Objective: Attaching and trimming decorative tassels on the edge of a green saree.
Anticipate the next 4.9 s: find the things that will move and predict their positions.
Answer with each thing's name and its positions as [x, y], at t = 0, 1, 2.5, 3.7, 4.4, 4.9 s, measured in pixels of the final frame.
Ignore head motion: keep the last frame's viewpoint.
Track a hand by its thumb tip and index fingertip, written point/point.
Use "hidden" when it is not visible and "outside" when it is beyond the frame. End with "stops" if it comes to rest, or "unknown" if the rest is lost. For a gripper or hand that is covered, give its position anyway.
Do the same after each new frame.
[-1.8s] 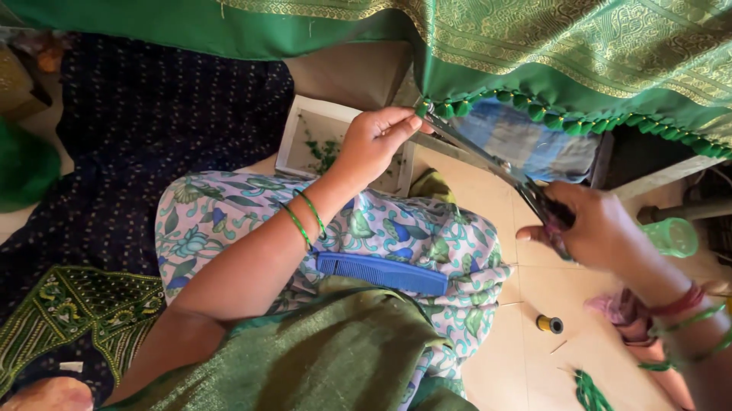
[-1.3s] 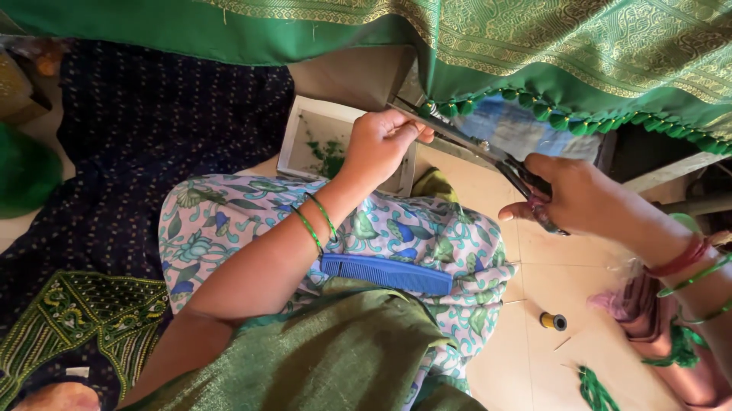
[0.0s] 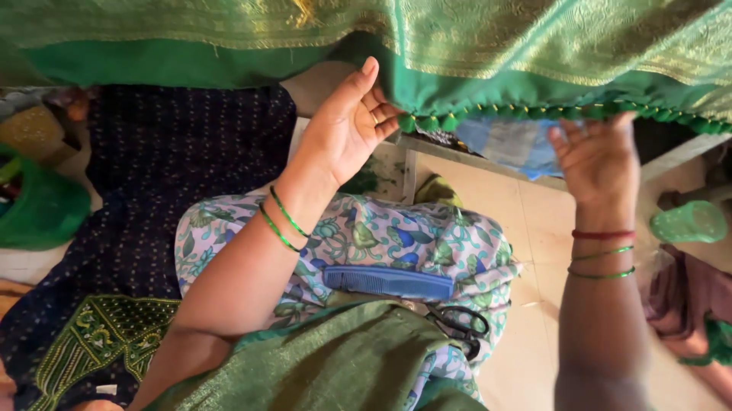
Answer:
green saree with gold border: [463, 55] [485, 62] hidden hidden hidden hidden
long green thread bundle on a needle: [603, 387] [603, 387] [603, 387] [603, 387] [625, 339] [606, 324]
loose green thread bundle: [649, 405] [649, 405] [649, 405] [649, 405] [607, 342] [585, 313]
left hand: [368, 66]/[378, 82] [435, 83]/[449, 97] [441, 156]/[438, 158] [400, 167]/[399, 170] [363, 163]/[362, 165] [353, 165]/[353, 169]
right hand: [624, 112]/[602, 101] [511, 256]/[498, 250] [584, 317]/[579, 307] [552, 367]/[585, 375] [548, 368]/[545, 370] [523, 354]/[523, 347]

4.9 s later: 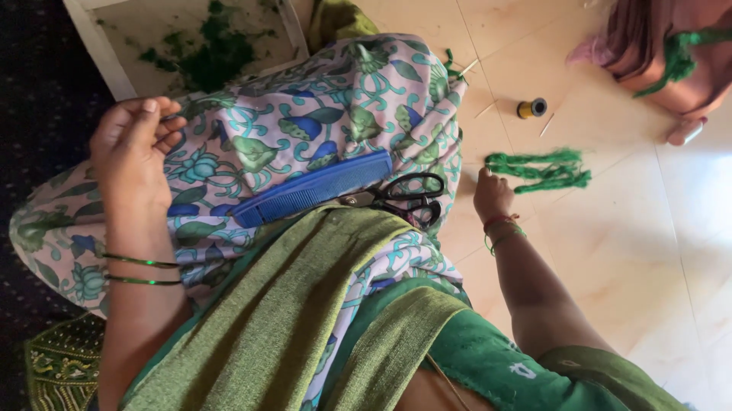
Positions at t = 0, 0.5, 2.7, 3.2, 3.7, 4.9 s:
long green thread bundle on a needle: [538, 177] [528, 182] [418, 82] [352, 235] [398, 104] [288, 77]
loose green thread bundle: [540, 160] [540, 160] [540, 160] [540, 160] [527, 160] [557, 224]
left hand: [149, 101]/[158, 105] [138, 109]/[148, 111] [301, 161]/[304, 159] [384, 157]/[387, 137] [134, 52]/[131, 48] [34, 47]/[64, 55]

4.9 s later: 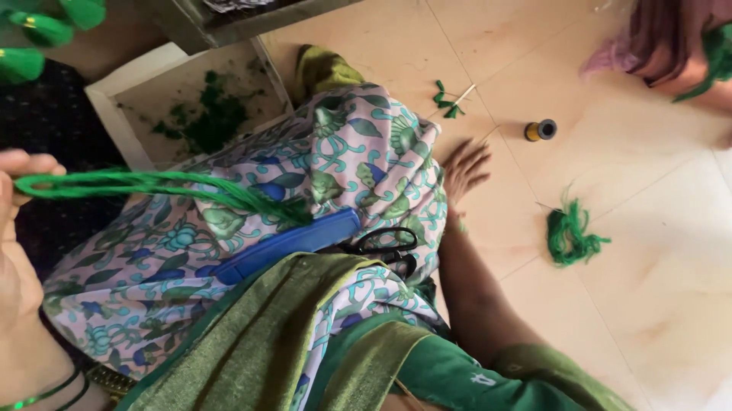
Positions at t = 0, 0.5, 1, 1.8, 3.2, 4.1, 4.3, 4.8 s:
blue comb: [288, 245] [288, 245] [288, 245] [292, 231] [365, 112] [426, 68] [336, 138] [373, 84]
long green thread bundle on a needle: [166, 185] [158, 191] [150, 196] hidden [291, 189] [280, 190] [278, 200] [282, 193]
right hand: [438, 152]/[474, 136] [367, 109]/[374, 99] [471, 164]/[483, 150] [347, 225]/[333, 205] [380, 152]/[381, 146] [421, 146]/[414, 145] [386, 177]/[375, 164] [399, 148]/[400, 142]

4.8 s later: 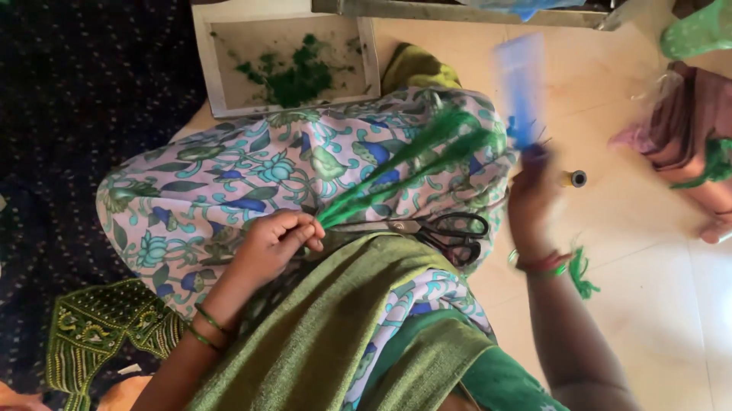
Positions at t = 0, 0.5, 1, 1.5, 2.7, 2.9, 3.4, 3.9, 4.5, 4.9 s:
blue comb: [523, 97] [436, 150] [497, 123] [481, 135] [476, 127] [550, 191] [528, 99] [513, 111] [495, 114] [487, 125]
long green thread bundle on a needle: [409, 167] [398, 177] [406, 176] [399, 178] [292, 150] [363, 139] [424, 155] [448, 160] [415, 170] [404, 177]
left hand: [312, 230]/[318, 233] [309, 238]/[316, 240] [305, 242]/[311, 244] [294, 242]/[303, 243] [318, 92]/[330, 78] [250, 105]/[263, 82] [322, 177]/[333, 175] [367, 205]/[372, 213] [318, 212]/[324, 218] [301, 209]/[308, 215]
right hand: [530, 162]/[532, 157] [508, 180]/[501, 170] [535, 171]/[534, 160] [510, 188]/[507, 174] [352, 122]/[322, 105] [466, 177]/[473, 182] [532, 123]/[525, 130] [516, 148]/[523, 139] [509, 160]/[513, 146] [526, 166]/[523, 159]

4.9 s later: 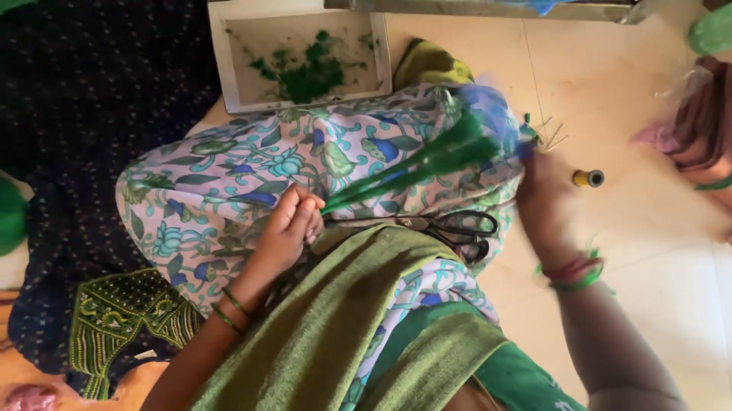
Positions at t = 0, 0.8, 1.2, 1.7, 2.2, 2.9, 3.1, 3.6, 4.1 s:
blue comb: [496, 118] [497, 127] [393, 235] [342, 228] stops
long green thread bundle on a needle: [412, 169] [374, 164] [181, 188] [393, 100] [361, 102] [328, 104] [331, 109] hidden hidden
left hand: [309, 199]/[316, 206] [259, 183]/[269, 188] [129, 146]/[138, 146] [379, 150]/[368, 145] [312, 98]/[292, 57] [308, 72]/[323, 63] [306, 76]/[319, 68] [301, 69]/[334, 92] [322, 56]/[351, 68]
right hand: [535, 159]/[533, 152] [525, 164]/[521, 141] [463, 200]/[451, 174] outside unknown

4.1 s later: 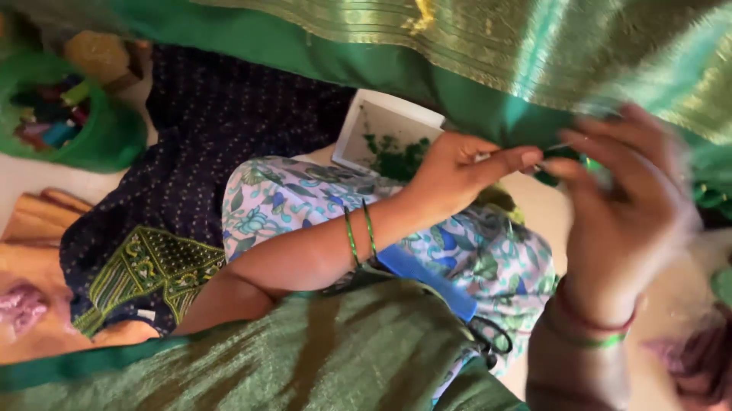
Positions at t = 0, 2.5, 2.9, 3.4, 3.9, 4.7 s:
green saree with gold border: [520, 63] [554, 87] [541, 89] [575, 77] [573, 125] [568, 65]
long green thread bundle on a needle: hidden [540, 199] [461, 199] [501, 151] [496, 153] [474, 158]
left hand: [523, 159]/[526, 174] [504, 152]/[519, 142] [489, 143]/[501, 150] [488, 149]/[490, 144] [516, 119]/[512, 117] [506, 126]/[503, 128]

